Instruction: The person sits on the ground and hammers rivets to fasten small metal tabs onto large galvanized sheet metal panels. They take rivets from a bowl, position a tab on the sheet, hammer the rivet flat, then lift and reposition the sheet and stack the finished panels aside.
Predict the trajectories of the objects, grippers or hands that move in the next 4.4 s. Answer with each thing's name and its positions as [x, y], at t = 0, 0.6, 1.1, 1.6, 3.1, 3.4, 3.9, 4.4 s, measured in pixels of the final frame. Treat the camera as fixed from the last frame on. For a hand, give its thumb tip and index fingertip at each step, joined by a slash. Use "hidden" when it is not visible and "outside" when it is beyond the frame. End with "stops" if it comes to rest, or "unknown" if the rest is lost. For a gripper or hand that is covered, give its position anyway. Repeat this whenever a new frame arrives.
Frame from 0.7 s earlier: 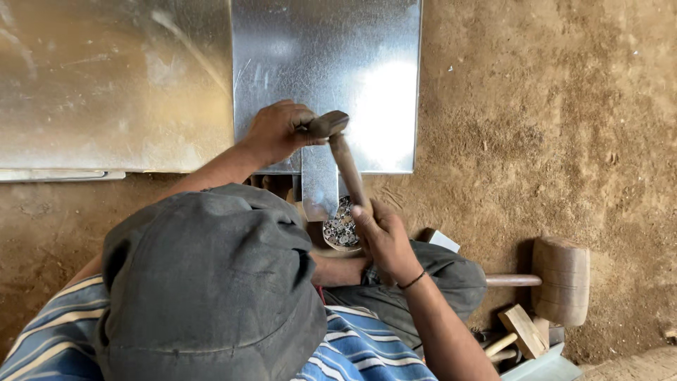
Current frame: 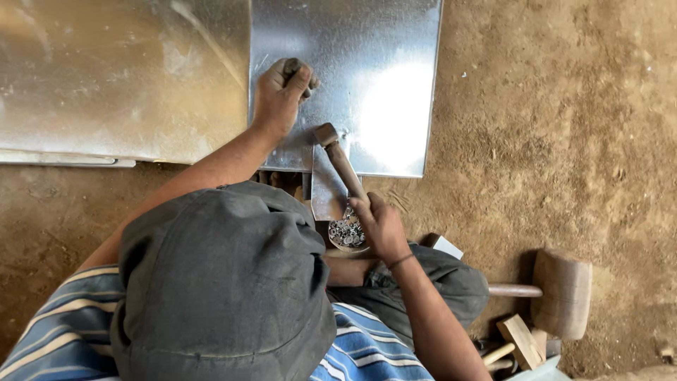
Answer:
steel hammer with wooden handle: [340, 162] [482, 191] [402, 220] [378, 253] [400, 239] [433, 230] [359, 180] [334, 175]
large creased galvanized sheet panel: [248, 85] [248, 85] [248, 85] [256, 92] [249, 80] [248, 82] [244, 70] [244, 80]
small dark metal punch: [293, 69] [327, 118] [300, 109] hidden hidden hidden hidden hidden
small galvanized metal tab: [328, 182] [328, 182] [328, 182] [331, 176] [338, 120] stops
left hand: [310, 65]/[313, 74] [338, 137]/[334, 124] [311, 111]/[311, 93] [302, 210]/[322, 155] [385, 76]/[378, 63] [379, 79]/[374, 64] [371, 76]/[370, 70] [365, 77]/[366, 75]
right hand: [356, 206]/[364, 210] [431, 235]/[408, 237] [398, 267]/[396, 270] [358, 242]/[370, 193] [397, 230]/[386, 232] [420, 254]/[414, 251] [362, 205]/[358, 219] [340, 205]/[343, 205]

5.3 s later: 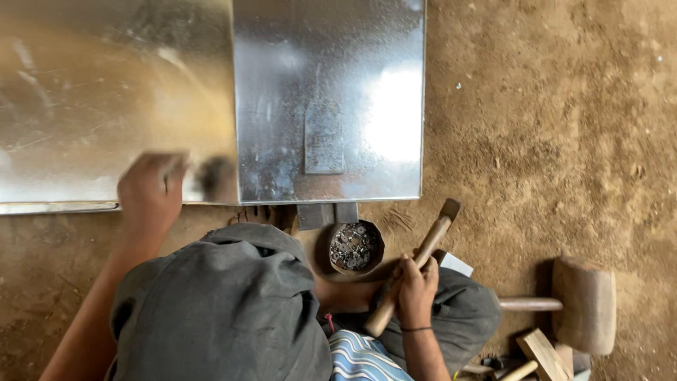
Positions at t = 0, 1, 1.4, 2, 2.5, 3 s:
steel hammer with wooden handle: [428, 246] [398, 225] stops
large creased galvanized sheet panel: [233, 102] [196, 64] [178, 25] outside outside [84, 146]
left hand: [189, 163]/[181, 151] outside outside [28, 128]/[1, 120] [141, 107]/[144, 103] [300, 195]/[325, 149]
right hand: [408, 256]/[409, 261] [479, 129]/[531, 104] [520, 112]/[527, 131] [205, 81]/[211, 53] [194, 140]/[189, 135] [358, 241]/[362, 231]

